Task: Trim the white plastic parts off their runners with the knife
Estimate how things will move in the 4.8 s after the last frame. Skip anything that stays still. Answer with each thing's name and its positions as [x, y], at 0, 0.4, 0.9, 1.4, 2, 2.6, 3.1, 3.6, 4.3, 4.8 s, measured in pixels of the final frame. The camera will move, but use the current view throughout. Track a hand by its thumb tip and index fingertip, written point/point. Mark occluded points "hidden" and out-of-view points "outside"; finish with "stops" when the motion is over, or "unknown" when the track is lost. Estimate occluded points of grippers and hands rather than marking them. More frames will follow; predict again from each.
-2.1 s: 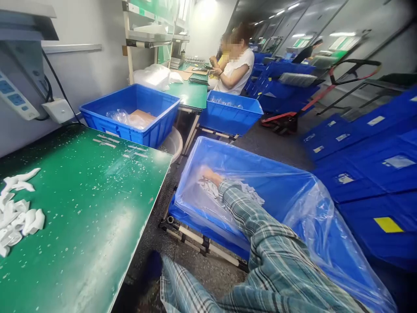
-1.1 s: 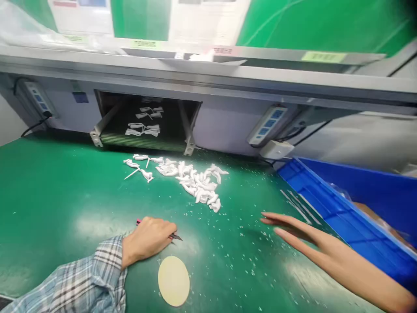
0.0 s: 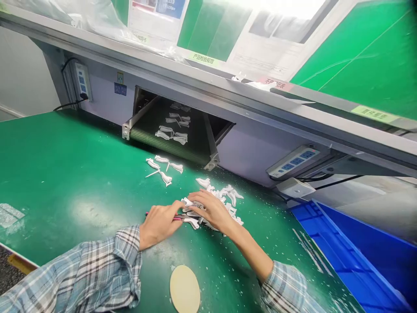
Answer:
pink-handled knife: [171, 217] [183, 232] [188, 244] [191, 258] [194, 262] [185, 245] [185, 242] [185, 241] [192, 241] [194, 247]
white plastic part: [188, 205] [196, 232] [211, 253] [211, 263] [213, 267] [208, 251] [208, 254] [208, 255] [210, 247] [211, 245]
left hand: [181, 219]/[184, 210] [199, 237]/[206, 228] [201, 247]/[189, 253] [207, 268]/[192, 264] [209, 271]/[187, 269] [197, 248]/[199, 241] [204, 252]/[182, 247] [202, 251]/[181, 246] [198, 244]/[194, 245] [199, 249]/[199, 249]
right hand: [189, 207]/[187, 204] [199, 241]/[192, 226] [207, 253]/[208, 247] [207, 260]/[210, 252] [210, 261]/[212, 255] [208, 254]/[201, 240] [206, 252]/[203, 247] [205, 251]/[205, 249] [215, 240]/[202, 232] [217, 239]/[206, 228]

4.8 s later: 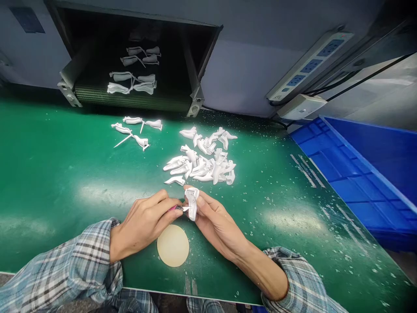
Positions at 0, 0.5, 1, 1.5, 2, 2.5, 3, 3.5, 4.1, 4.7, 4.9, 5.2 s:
pink-handled knife: [174, 209] [173, 202] [161, 205] [162, 194] [168, 202] [167, 212] [157, 186] [169, 206] [173, 218] [175, 221] [174, 222] [166, 213]
white plastic part: [192, 203] [190, 205] [185, 201] [185, 202] [185, 204] [186, 210] [214, 199] [209, 205] [208, 220] [209, 224] [209, 224] [204, 221]
white plastic part: [175, 180] [175, 180] [175, 180] [175, 180] [175, 180] [175, 180] [175, 180] [191, 198] [191, 214] [191, 217] [191, 217] [185, 209]
left hand: [178, 211]/[182, 208] [175, 205]/[174, 200] [178, 205]/[173, 200] [164, 192]/[169, 194] [185, 218]/[170, 205] [185, 225]/[170, 218] [166, 188]/[165, 182] [179, 203]/[177, 201] [188, 220]/[170, 223] [187, 222]/[170, 227] [186, 223]/[170, 229] [179, 213]/[178, 209]
right hand: [196, 195]/[185, 187] [194, 196]/[183, 194] [190, 206]/[185, 191] [189, 202]/[178, 197] [192, 202]/[179, 196] [191, 209]/[179, 200] [215, 188]/[207, 192] [187, 202]/[181, 194] [192, 211]/[182, 206] [195, 212]/[185, 208] [194, 212]/[185, 208] [184, 215]/[180, 209]

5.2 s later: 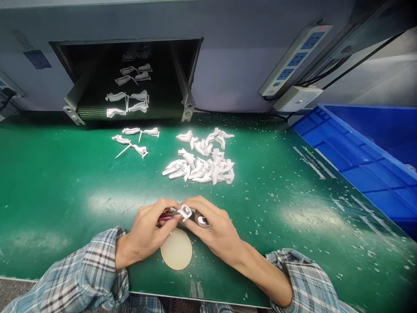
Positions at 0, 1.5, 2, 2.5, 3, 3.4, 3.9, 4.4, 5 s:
pink-handled knife: [166, 217] [168, 206] [176, 212] [173, 208] [161, 207] [158, 204] [167, 207] [169, 205] [164, 223]
white plastic part: [203, 222] [201, 219] [200, 217] [197, 219] [196, 221] [193, 223] [196, 223] [197, 219] [201, 212]
white plastic part: [185, 212] [191, 207] [192, 205] [189, 207] [186, 207] [180, 214] [184, 208] [183, 208] [183, 211]
left hand: [178, 216]/[177, 212] [175, 210]/[174, 210] [178, 214]/[183, 212] [176, 210]/[176, 209] [173, 207]/[166, 206] [170, 201]/[176, 199] [172, 210]/[167, 210] [185, 222]/[167, 212] [182, 224]/[162, 232]
right hand: [183, 218]/[180, 212] [194, 196]/[180, 203] [197, 195]/[181, 195] [195, 196]/[182, 201] [193, 200]/[178, 199] [188, 207]/[174, 204] [189, 208]/[176, 201] [188, 208]/[178, 203] [189, 212]/[177, 205]

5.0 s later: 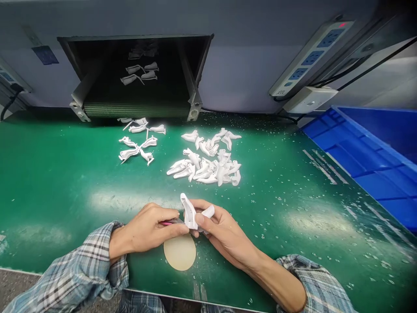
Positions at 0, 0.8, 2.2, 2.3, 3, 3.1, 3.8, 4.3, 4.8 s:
pink-handled knife: [169, 223] [164, 178] [182, 220] [182, 220] [174, 206] [173, 207] [172, 208] [181, 206] [183, 209]
white plastic part: [207, 214] [214, 221] [215, 221] [214, 221] hidden hidden hidden [218, 222] [216, 223]
white plastic part: [189, 212] [207, 216] hidden hidden hidden hidden hidden hidden hidden
white plastic part: [177, 167] [184, 171] [201, 217] [201, 216] [200, 212] [198, 213] [195, 212] [205, 204] [203, 204]
left hand: [187, 225]/[167, 232] [171, 179]/[169, 177] [192, 223]/[178, 230] [191, 222]/[178, 231] [187, 211]/[172, 210] [188, 212]/[169, 212] [187, 212]/[168, 215] [181, 207]/[187, 206] [184, 212]/[189, 208]
right hand: [195, 213]/[182, 205] [204, 199]/[197, 200] [200, 213]/[192, 208] [199, 214]/[192, 208] [196, 204]/[187, 205] [194, 206]/[187, 207] [193, 206]/[186, 205] [206, 194]/[191, 195] [204, 195]/[190, 199]

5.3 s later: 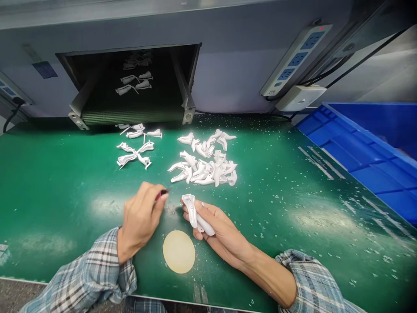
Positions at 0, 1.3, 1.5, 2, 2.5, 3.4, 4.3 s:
pink-handled knife: [160, 194] [173, 208] [174, 209] [168, 226] [159, 184] [177, 218] [181, 222]
white plastic part: [190, 210] [186, 210] [186, 212] [187, 215] [202, 221] hidden hidden
white plastic part: [180, 176] [180, 176] [180, 176] [180, 176] [180, 175] [194, 217] [194, 219]
left hand: [166, 198]/[167, 195] [189, 227]/[173, 213] [191, 229]/[173, 216] [188, 229]/[164, 233] [173, 183]/[171, 177] [189, 222]/[179, 223] [191, 224]/[177, 235]
right hand: [194, 200]/[182, 205] [189, 209]/[179, 203] [190, 210]/[180, 207] [191, 213]/[180, 207] [197, 201]/[193, 205] [193, 214]/[189, 209] [195, 216]/[189, 211]

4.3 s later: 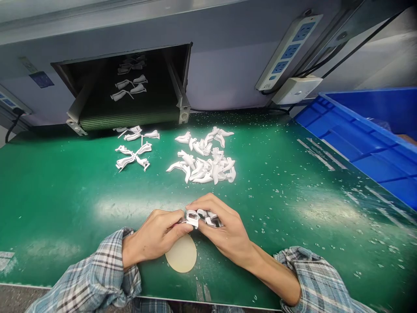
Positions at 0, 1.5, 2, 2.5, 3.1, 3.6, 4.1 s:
pink-handled knife: [180, 222] [163, 212] [177, 207] [179, 213] [162, 193] [163, 208] [171, 206]
white plastic part: [192, 218] [189, 212] [195, 207] [194, 206] [188, 212] [183, 215] [187, 208]
left hand: [190, 223]/[177, 235] [181, 212]/[168, 216] [176, 209]/[182, 210] [182, 216]/[185, 213] [167, 199]/[166, 196] [173, 201]/[179, 198] [176, 210]/[174, 210]
right hand: [193, 215]/[188, 210] [185, 213]/[192, 214] [196, 195]/[190, 207] [197, 198]/[189, 207] [192, 201]/[182, 212] [190, 205]/[177, 204] [191, 205]/[181, 201]

